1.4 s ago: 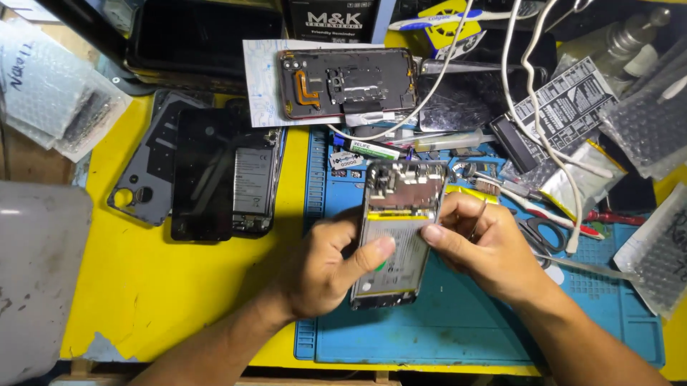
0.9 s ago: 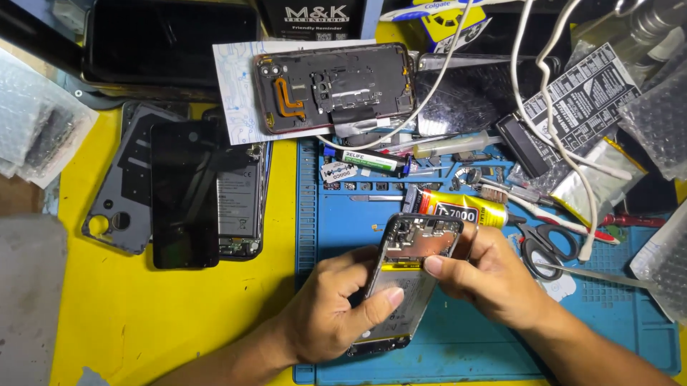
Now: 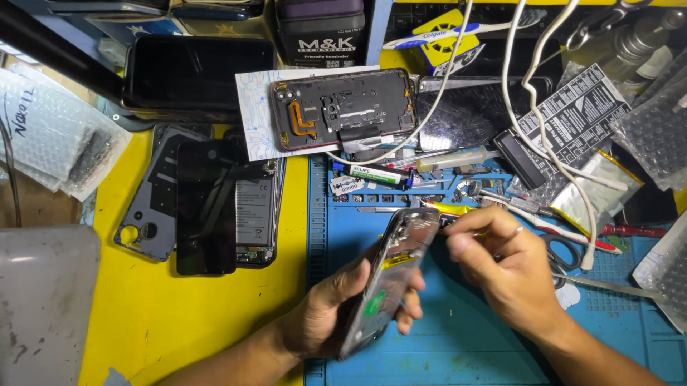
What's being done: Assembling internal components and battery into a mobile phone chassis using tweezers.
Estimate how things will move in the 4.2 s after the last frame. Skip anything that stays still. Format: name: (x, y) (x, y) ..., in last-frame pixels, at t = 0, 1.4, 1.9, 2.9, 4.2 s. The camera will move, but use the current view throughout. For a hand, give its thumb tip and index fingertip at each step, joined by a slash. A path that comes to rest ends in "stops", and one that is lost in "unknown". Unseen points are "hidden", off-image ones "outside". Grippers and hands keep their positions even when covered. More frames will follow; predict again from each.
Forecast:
open Vivo phone chassis: (386, 282) (396, 251) (379, 267) (358, 292) (393, 270)
white phone battery with green tab: (381, 300) hidden hidden (352, 309) hidden
left hand: (364, 267)/(419, 267) (359, 245)/(385, 201) (364, 250)/(377, 213) (343, 259)/(430, 255) (368, 274)/(389, 210)
right hand: (455, 241)/(453, 237) (422, 270)/(428, 259) (460, 238)/(431, 247) (457, 260)/(438, 262) (524, 208)/(511, 208)

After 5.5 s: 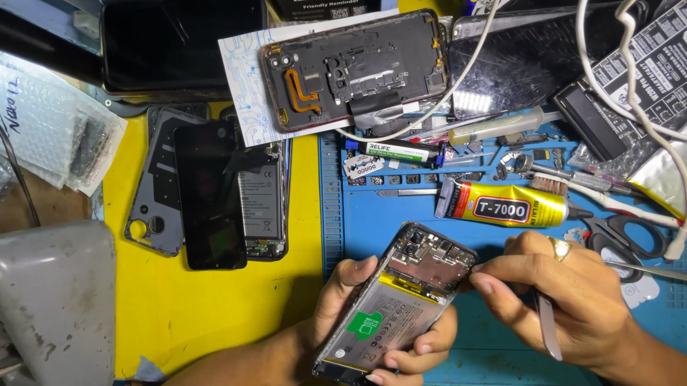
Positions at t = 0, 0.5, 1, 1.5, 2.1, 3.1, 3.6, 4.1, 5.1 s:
open Vivo phone chassis: (394, 306) (403, 308) (412, 353) (432, 337) (448, 340) stops
white phone battery with green tab: (383, 324) (391, 323) (397, 361) (440, 338) (412, 328) stops
silver metal tweezers: (542, 311) (661, 249) (657, 335) (618, 378) (622, 365) (625, 365) (620, 362) (622, 363) (599, 364)
left hand: (373, 259)/(460, 299) (386, 257)/(466, 280) (445, 323)/(442, 320) (452, 352)/(452, 294) (480, 381)/(462, 381) (473, 374)/outside (445, 312)/(435, 343) (437, 303)/(432, 325) (454, 326)/(434, 340)
right hand: (480, 281)/(484, 274) outside/(586, 224) (635, 338)/(658, 330) (627, 382)/(628, 373) (631, 368)/(639, 363) (635, 370)/(636, 357) (630, 369)/(624, 354) (628, 371)/(630, 357) (571, 350)/(597, 352)

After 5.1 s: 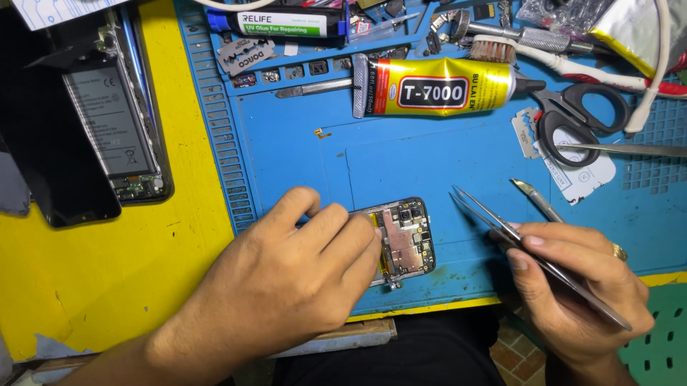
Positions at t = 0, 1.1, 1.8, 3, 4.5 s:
open Vivo phone chassis: (359, 247) (359, 247) (359, 247) (359, 247) (373, 201)
white phone battery with green tab: (374, 252) (374, 252) (374, 252) (274, 243) (234, 170)
silver metal tweezers: (540, 257) (585, 300) (404, 319) (542, 313) hidden
left hand: (366, 238)/(350, 258) (342, 297)/(346, 224) (331, 292)/(325, 220) (299, 276)/(240, 189) (347, 233)/(427, 160)
right hand: (512, 248)/(538, 245) (644, 298)/(562, 293) (384, 295)/(382, 273) (526, 308)/(481, 251) (561, 171)/(538, 196)

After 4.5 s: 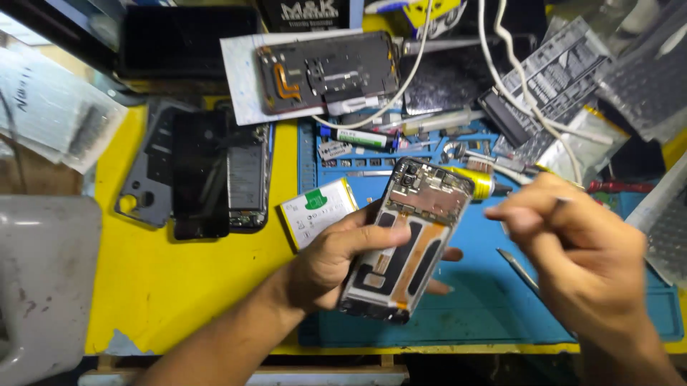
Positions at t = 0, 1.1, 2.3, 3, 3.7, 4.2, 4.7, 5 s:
open Vivo phone chassis: (407, 240) (383, 250) (380, 240) (382, 234) stops
silver metal tweezers: hidden (463, 268) (454, 288) (459, 278) (462, 280) (454, 282) (459, 281) (466, 266)
left hand: (407, 233)/(447, 208) (397, 291)/(373, 234) (389, 293)/(386, 282) (388, 284)/(387, 270) (384, 286)/(387, 267) (389, 283)/(390, 267) (387, 287)/(389, 274) (369, 284)/(378, 268)
right hand: (515, 211)/(507, 227) (408, 269)/(398, 263) (411, 256)/(413, 251) (411, 251)/(411, 251) (408, 254)/(409, 251) (409, 255)/(412, 246) (408, 254)/(410, 251) (410, 253)/(406, 249)

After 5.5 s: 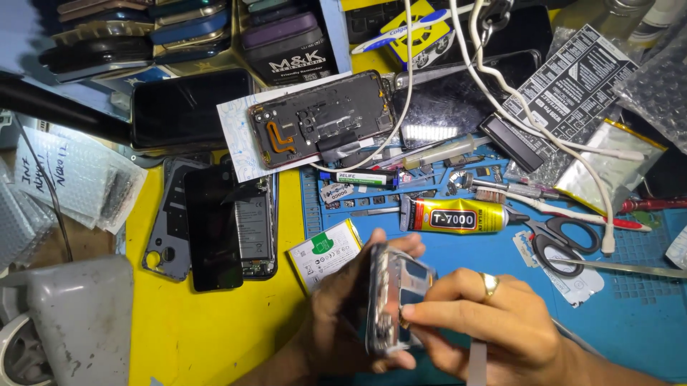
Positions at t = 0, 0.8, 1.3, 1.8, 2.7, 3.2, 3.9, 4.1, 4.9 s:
open Vivo phone chassis: (397, 300) (398, 301) (397, 294) (391, 292) (393, 290) (402, 294) (391, 293) (389, 297) (422, 305)
silver metal tweezers: (478, 359) (499, 327) (454, 298) (451, 299) (459, 301) (453, 296) (654, 294) (621, 299) (529, 311)
left hand: (409, 370)/(372, 242) (388, 287)/(430, 258) (386, 278)/(426, 250) (378, 280)/(421, 239) (380, 277)/(418, 240) (389, 283)/(424, 252) (376, 274)/(420, 249) (376, 271)/(410, 241) (416, 284)/(434, 239)
right hand: (413, 325)/(406, 307) (477, 311)/(448, 280) (441, 313)/(420, 290) (442, 329)/(426, 299) (448, 333)/(432, 298) (443, 321)/(424, 291) (631, 321)/(610, 291) (556, 246)/(597, 257) (515, 314)/(506, 290)

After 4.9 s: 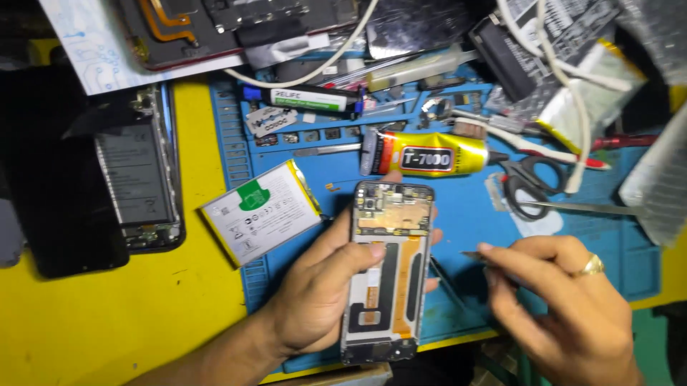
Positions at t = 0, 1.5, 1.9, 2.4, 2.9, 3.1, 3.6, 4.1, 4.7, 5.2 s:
open Vivo phone chassis: (388, 272) (386, 259) (381, 260) (379, 264) (385, 264) (389, 267) (392, 278) (407, 294) (403, 285) (407, 272)
silver metal tweezers: (510, 270) (441, 246) (439, 248) (432, 253) (443, 261) (454, 270) (487, 245) (521, 219) stops
left hand: (382, 249)/(400, 188) (379, 247)/(400, 184) (372, 249)/(399, 181) (374, 250)/(399, 182) (386, 252)/(400, 185) (392, 256)/(404, 186) (391, 264)/(406, 186) (407, 300)/(413, 199) (407, 299)/(423, 202) (408, 295)/(423, 205)
right hand: (491, 273)/(486, 247) (419, 254)/(408, 227) (417, 249)/(404, 227) (422, 260)/(396, 243) (419, 268)/(401, 250) (431, 282)/(412, 259) (509, 184)/(508, 172) (438, 298)/(447, 213) (404, 285)/(412, 257) (401, 280)/(417, 258)

